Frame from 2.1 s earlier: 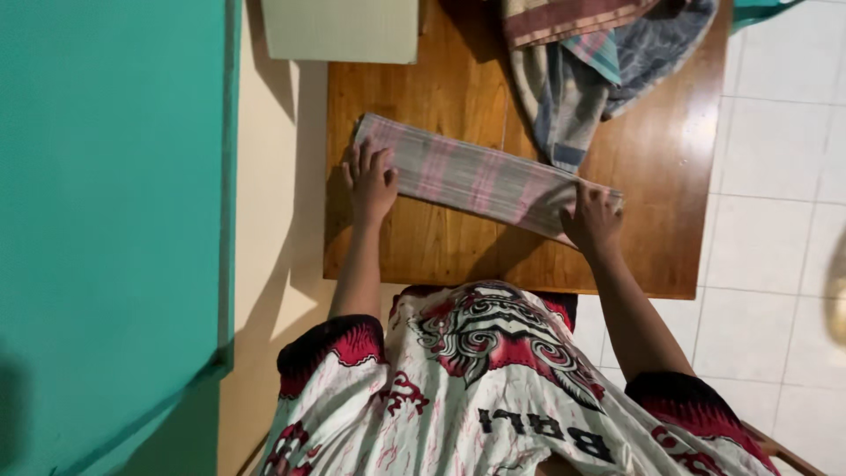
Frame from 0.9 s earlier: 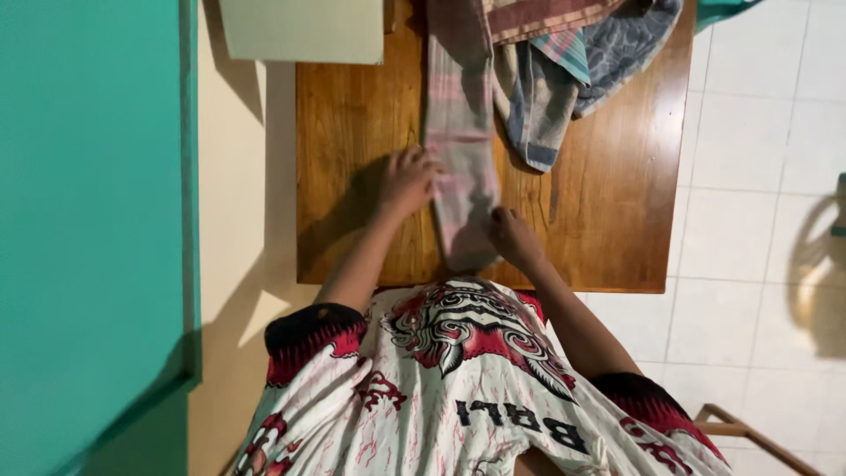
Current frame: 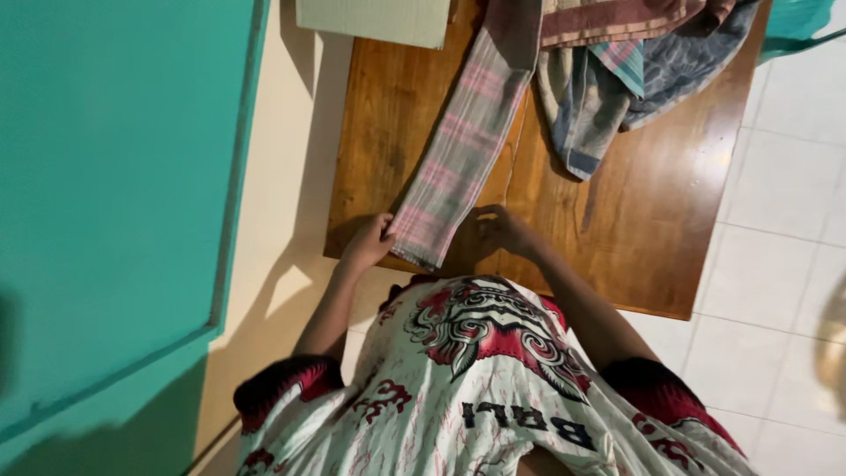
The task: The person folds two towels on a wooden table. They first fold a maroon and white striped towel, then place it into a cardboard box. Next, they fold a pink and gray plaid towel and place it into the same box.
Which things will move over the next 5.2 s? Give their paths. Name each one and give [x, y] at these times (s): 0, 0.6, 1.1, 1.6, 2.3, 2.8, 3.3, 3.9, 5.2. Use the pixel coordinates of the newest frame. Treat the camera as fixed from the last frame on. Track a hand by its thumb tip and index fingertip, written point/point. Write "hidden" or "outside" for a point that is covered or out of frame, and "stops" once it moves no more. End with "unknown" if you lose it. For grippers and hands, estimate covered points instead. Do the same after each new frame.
pink and gray plaid towel: [465, 136] [438, 135] [408, 157] [487, 201] [483, 195] [518, 207] [531, 209] [514, 218] [531, 161]
left hand: [395, 236]/[388, 215] [336, 221]/[328, 206] [301, 189]/[296, 175] [401, 146]/[402, 136] [383, 156]/[379, 128] [417, 192]/[423, 157] [408, 196]/[408, 190] [392, 192]/[393, 184] [395, 174]/[395, 170]
right hand: [484, 229]/[478, 213] [502, 159]/[505, 131] [488, 163]/[486, 136] [588, 254]/[597, 237] [616, 195]/[605, 187] [591, 258]/[601, 240] [626, 278]/[626, 268] [630, 271]/[628, 267] [635, 253]/[642, 239]

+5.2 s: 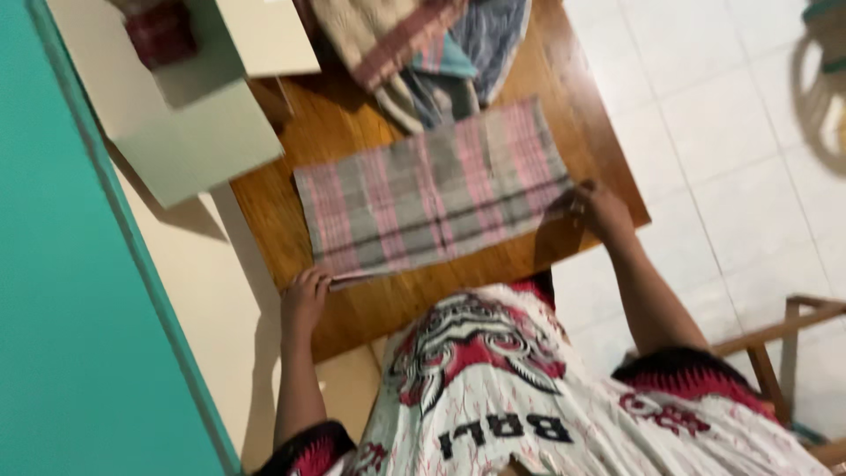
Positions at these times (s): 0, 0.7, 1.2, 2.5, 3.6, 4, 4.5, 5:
pink and gray plaid towel: [434, 194] [414, 223] [431, 215] [433, 190] [434, 221] [435, 223] [434, 219] [430, 215]
left hand: [329, 277]/[328, 271] [276, 263]/[276, 254] [297, 241]/[299, 237] [321, 293]/[321, 287] [312, 214]/[306, 189] [309, 215]/[298, 209] [303, 230]/[295, 229] [326, 289]/[321, 281]
right hand: [574, 214]/[572, 198] [542, 213]/[539, 205] [584, 138]/[567, 135] [575, 186]/[581, 178] [528, 144]/[525, 115] [531, 133]/[535, 131] [544, 148]/[545, 136] [548, 197]/[549, 191]

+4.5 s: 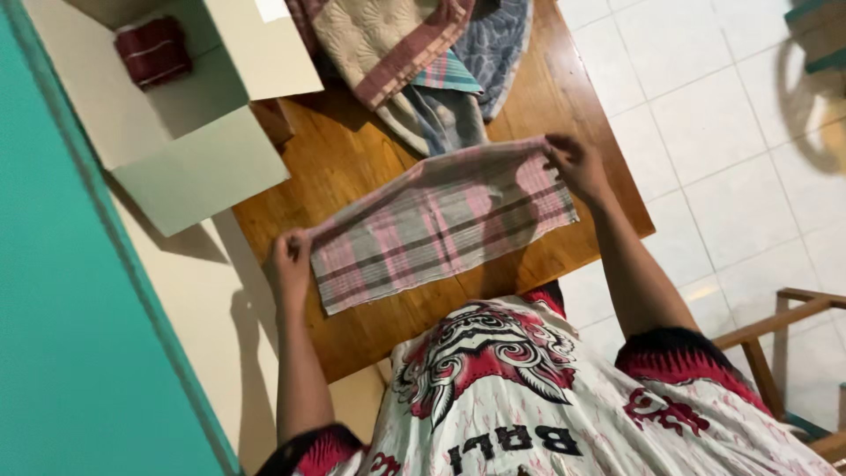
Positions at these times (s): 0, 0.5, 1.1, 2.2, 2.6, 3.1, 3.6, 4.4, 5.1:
pink and gray plaid towel: [439, 222] [434, 218] [443, 238] [440, 233] [447, 244] [441, 236] [439, 190] [408, 147] [409, 171]
left hand: [305, 236]/[298, 235] [331, 295]/[325, 287] [381, 277]/[357, 248] [349, 178]/[345, 151] [419, 204]/[433, 174] [368, 191]/[360, 171] [367, 138]/[332, 115] [451, 239]/[431, 218] [420, 303]/[420, 277]
right hand: [550, 147]/[550, 135] [555, 197]/[555, 191] [498, 209]/[535, 178] [468, 262]/[465, 236] [447, 202]/[445, 168] [446, 113]/[441, 99] [394, 74]/[387, 53] [473, 229]/[479, 214] [451, 261]/[443, 237]

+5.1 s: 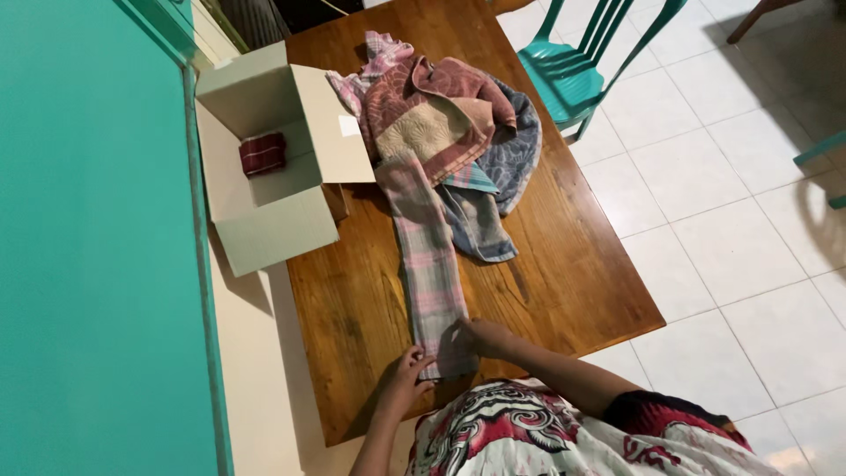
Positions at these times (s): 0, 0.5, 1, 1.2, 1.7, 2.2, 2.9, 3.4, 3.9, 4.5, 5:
pink and gray plaid towel: [428, 262] [408, 268] [411, 259] [408, 262] [429, 260] [416, 251] [426, 252] [424, 251] [419, 245] [422, 253] [422, 252]
left hand: [433, 388]/[434, 360] [424, 359]/[423, 350] [423, 365]/[418, 351] [428, 370]/[417, 350] [436, 366]/[446, 347] [430, 332]/[428, 311] [435, 315]/[426, 307] [431, 318]/[411, 303] [441, 323]/[424, 293] [442, 345]/[423, 308] [431, 343]/[429, 331]
right hand: [464, 346]/[457, 324] [468, 350]/[451, 333] [456, 349]/[447, 340] [454, 348]/[448, 341] [480, 350]/[467, 339] [476, 324]/[463, 310] [466, 291]/[464, 291] [465, 301]/[466, 281] [447, 320]/[440, 289] [464, 325]/[458, 292] [479, 342]/[463, 304]

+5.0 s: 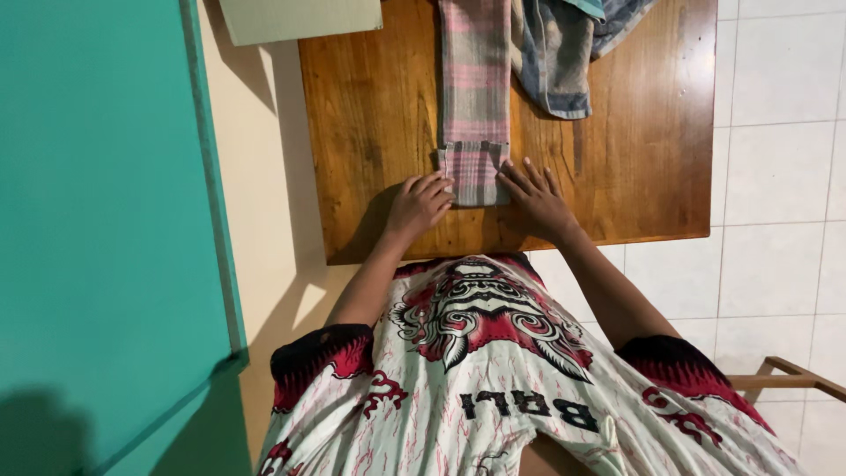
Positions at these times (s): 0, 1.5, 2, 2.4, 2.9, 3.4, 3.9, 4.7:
pink and gray plaid towel: [476, 95] [465, 119] [454, 133] [468, 135] [448, 137] [446, 158] stops
left hand: [450, 205]/[453, 192] [437, 202]/[419, 186] [436, 176]/[427, 165] [436, 186]/[423, 160] [446, 200]/[440, 178] [417, 190]/[422, 174] [424, 183]/[422, 168] [405, 166]/[391, 140]
right hand: [502, 221]/[500, 175] [474, 196]/[469, 175] [475, 176]/[481, 159] [490, 186]/[506, 149] [477, 189]/[467, 159] [485, 229]/[474, 204] [482, 201]/[477, 174] [519, 179]/[513, 160]

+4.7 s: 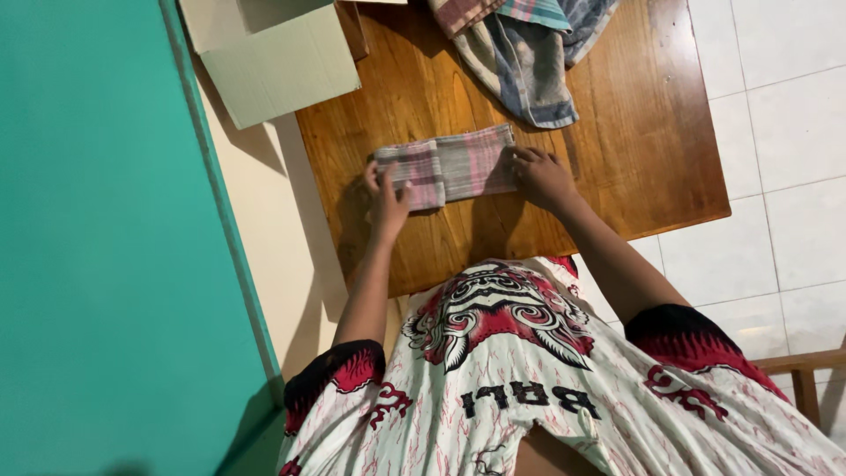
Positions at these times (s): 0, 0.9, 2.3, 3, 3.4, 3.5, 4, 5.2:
pink and gray plaid towel: [444, 168] [466, 162] [479, 161] [500, 163] [491, 165] [486, 167] [488, 168] [525, 201]
left hand: [409, 188]/[393, 166] [430, 168]/[419, 149] [430, 182]/[419, 164] [482, 151]/[484, 125] [493, 187]/[491, 149] [488, 188]/[484, 150] [488, 200]/[479, 163] [513, 203]/[510, 176]
right hand: [517, 180]/[508, 164] [433, 197]/[443, 161] [505, 172]/[511, 146] [501, 218]/[499, 204] [521, 205]/[518, 189] [514, 201]/[510, 187] [491, 199]/[495, 162] [525, 210]/[528, 164]

